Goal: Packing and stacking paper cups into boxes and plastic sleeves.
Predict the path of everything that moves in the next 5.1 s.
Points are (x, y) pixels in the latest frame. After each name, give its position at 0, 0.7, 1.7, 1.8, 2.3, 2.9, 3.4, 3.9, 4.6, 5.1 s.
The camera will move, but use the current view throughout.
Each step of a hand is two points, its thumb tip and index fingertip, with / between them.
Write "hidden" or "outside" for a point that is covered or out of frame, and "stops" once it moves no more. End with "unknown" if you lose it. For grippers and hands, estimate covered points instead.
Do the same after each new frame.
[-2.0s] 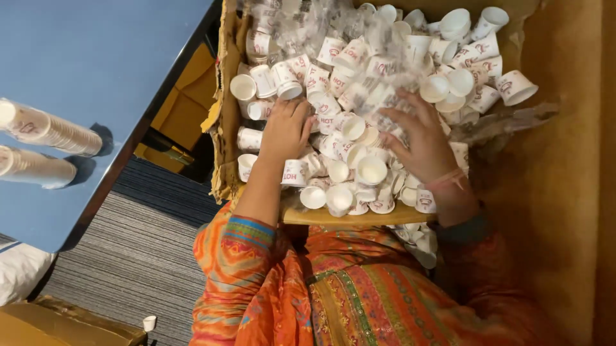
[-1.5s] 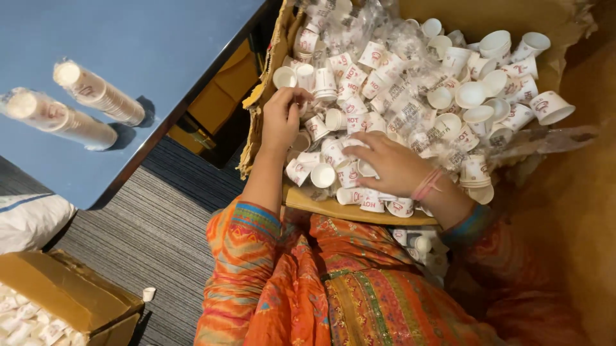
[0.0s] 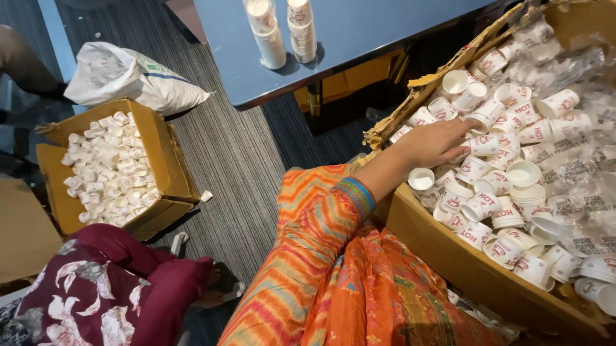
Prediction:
stack of nested white paper cups: (486, 115) (486, 115) (446, 133) (446, 136) (450, 152) (456, 150) (453, 150) (450, 153) (447, 147) (448, 148)
left hand: (467, 150)/(479, 129) (468, 161)/(479, 139) (441, 144)/(453, 115) (440, 146)/(457, 120) (459, 176)/(473, 156) (460, 182)/(478, 150) (463, 176)/(469, 144) (455, 177)/(467, 143) (459, 169)/(461, 140) (460, 162)/(459, 145)
right hand: (467, 196)/(479, 175) (554, 193)/(571, 168) (473, 168)/(470, 147) (476, 165)/(475, 145) (465, 171)/(461, 160) (488, 166)/(474, 149) (466, 176)/(468, 165) (466, 171)/(461, 158) (466, 171)/(463, 156) (465, 174)/(463, 161)

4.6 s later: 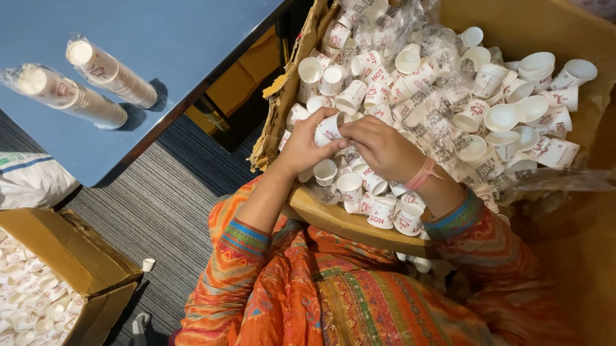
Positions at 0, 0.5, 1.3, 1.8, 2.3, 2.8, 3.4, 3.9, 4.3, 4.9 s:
white paper cup with red print: (350, 186) (350, 186) (350, 186) (350, 186) (355, 184) (348, 126) hidden hidden hidden hidden
white paper cup with red print: (325, 172) (325, 172) (325, 172) (325, 172) (325, 172) (325, 172) (327, 170) (347, 126) hidden hidden
white paper cup with red print: hidden (357, 122) (358, 125) (362, 109) hidden hidden hidden hidden hidden hidden
left hand: (348, 147)/(340, 117) (347, 138)/(340, 122) (350, 145)/(341, 123) (349, 147)/(342, 95) (345, 139)/(340, 115) (352, 149)/(345, 99) (340, 124)/(322, 115) (352, 151)/(349, 98) (352, 143)/(338, 125) (351, 140)/(339, 101)
right hand: (353, 147)/(342, 135) (358, 146)/(352, 134) (362, 143)/(349, 129) (375, 116)/(373, 104) (362, 178)/(354, 161) (366, 131)/(365, 130) (340, 169)/(329, 158) (356, 138)/(358, 137) (368, 135)/(355, 113) (375, 113)/(378, 103)

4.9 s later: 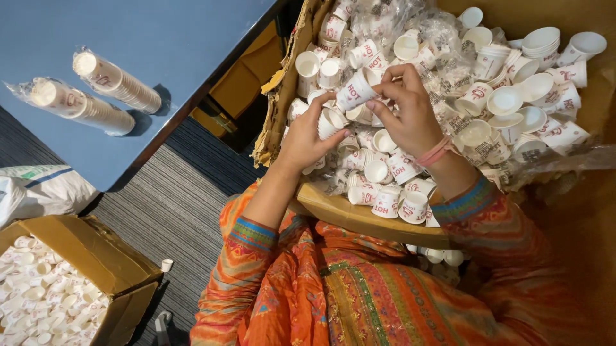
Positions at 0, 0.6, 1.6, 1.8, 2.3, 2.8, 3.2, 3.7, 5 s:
stack of nested white paper cups: (330, 123) (331, 129) (333, 131) (333, 131) (334, 128) (332, 124) (331, 125) (333, 129) (334, 135)
white paper cup with red HOT print: (356, 90) (346, 114) hidden hidden hidden hidden hidden hidden hidden
left hand: (348, 133)/(334, 93) (350, 142)/(344, 96) (351, 144)/(346, 94) (350, 146)/(347, 94) (351, 145)/(333, 84) (347, 134)/(336, 104) (347, 137)/(336, 107) (349, 139)/(338, 106) (350, 147)/(340, 106)
right hand: (371, 104)/(373, 93) (364, 122)/(359, 114) (374, 118)/(363, 112) (371, 123)/(362, 115) (366, 111)/(366, 104) (373, 150)/(364, 149) (374, 138)/(366, 132) (367, 144)/(359, 120) (360, 133)/(345, 119)

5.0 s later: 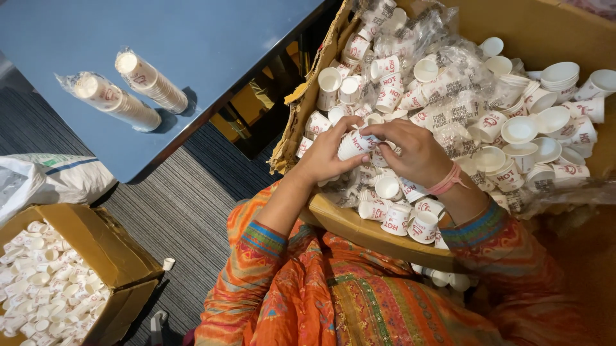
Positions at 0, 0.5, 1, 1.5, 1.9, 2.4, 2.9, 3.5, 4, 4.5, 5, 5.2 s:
stack of nested white paper cups: (351, 146) (352, 147) (353, 143) (354, 142) (351, 141) (357, 145) (368, 168) (356, 143) (353, 139) (354, 139) (355, 140) (362, 136)
white paper cup with red print: hidden hidden hidden hidden (391, 156) (399, 133) hidden hidden hidden hidden hidden hidden
short stack of white paper cups: hidden hidden hidden hidden hidden hidden hidden hidden hidden (382, 111) (380, 115) (372, 126)
left hand: (367, 159)/(359, 119) (366, 162)/(357, 109) (367, 155)/(360, 123) (366, 159)/(363, 105) (364, 152)/(356, 120) (369, 161)/(371, 117) (377, 185)/(383, 148) (366, 159)/(360, 106) (363, 151)/(357, 117) (364, 154)/(358, 107) (363, 156)/(357, 103) (364, 159)/(367, 109)
right hand: (378, 146)/(365, 131) (371, 153)/(350, 127) (385, 163)/(372, 154) (387, 141)/(363, 121) (398, 140)/(381, 128) (404, 130)/(400, 115) (384, 158)/(371, 105) (393, 122)/(389, 101) (387, 135)/(372, 122) (400, 120)/(397, 87) (397, 128)/(392, 94) (388, 135)/(385, 102)

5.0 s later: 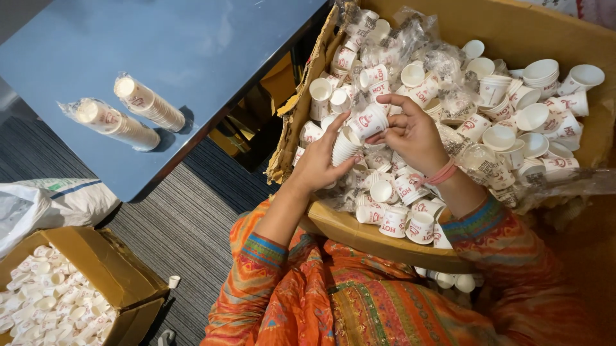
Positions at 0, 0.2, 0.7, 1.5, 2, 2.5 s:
short stack of white paper cups: (369, 121) (362, 132) (364, 132) (360, 141) hidden hidden
left hand: (355, 161)/(346, 111) (356, 164)/(356, 116) (358, 165)/(353, 118) (359, 169)/(355, 121) (354, 158)/(347, 123) (355, 157)/(345, 120)
right hand: (386, 133)/(378, 101) (378, 140)/(373, 109) (382, 140)/(376, 129) (383, 140)/(367, 131) (365, 189)/(364, 179) (380, 133)/(387, 100)

